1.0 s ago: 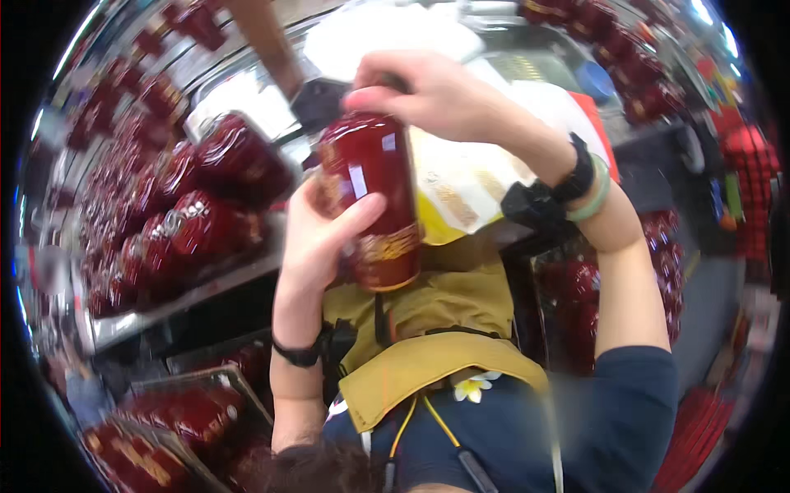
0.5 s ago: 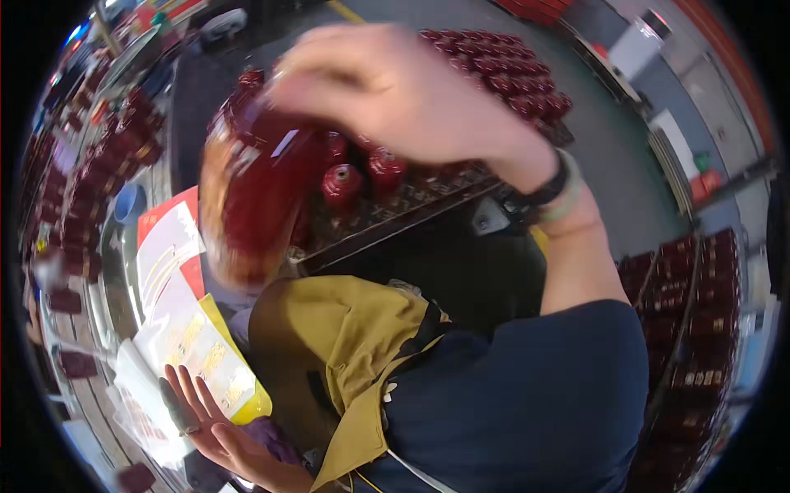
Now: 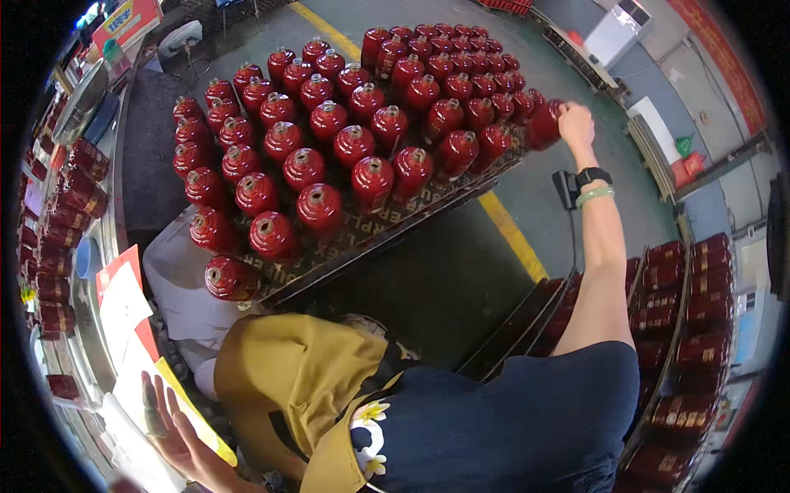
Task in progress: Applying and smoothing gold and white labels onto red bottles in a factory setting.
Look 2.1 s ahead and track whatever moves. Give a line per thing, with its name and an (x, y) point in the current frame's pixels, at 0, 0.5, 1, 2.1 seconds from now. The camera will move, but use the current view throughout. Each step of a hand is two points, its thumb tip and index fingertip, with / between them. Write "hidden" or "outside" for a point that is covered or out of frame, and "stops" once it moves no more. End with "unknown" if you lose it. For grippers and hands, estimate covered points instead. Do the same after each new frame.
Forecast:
red bottle with gold label: (544, 124) (517, 131) hidden hidden
red bottle with gold label: (89, 160) (89, 160) (89, 160) (72, 215)
left hand: (171, 413)/(148, 385) (181, 390)/(155, 361) (194, 412)/(156, 396) (218, 484)/(194, 487)
right hand: (560, 104)/(563, 106) (521, 119)/(526, 120) (346, 11)/outside (53, 200)/(56, 189)

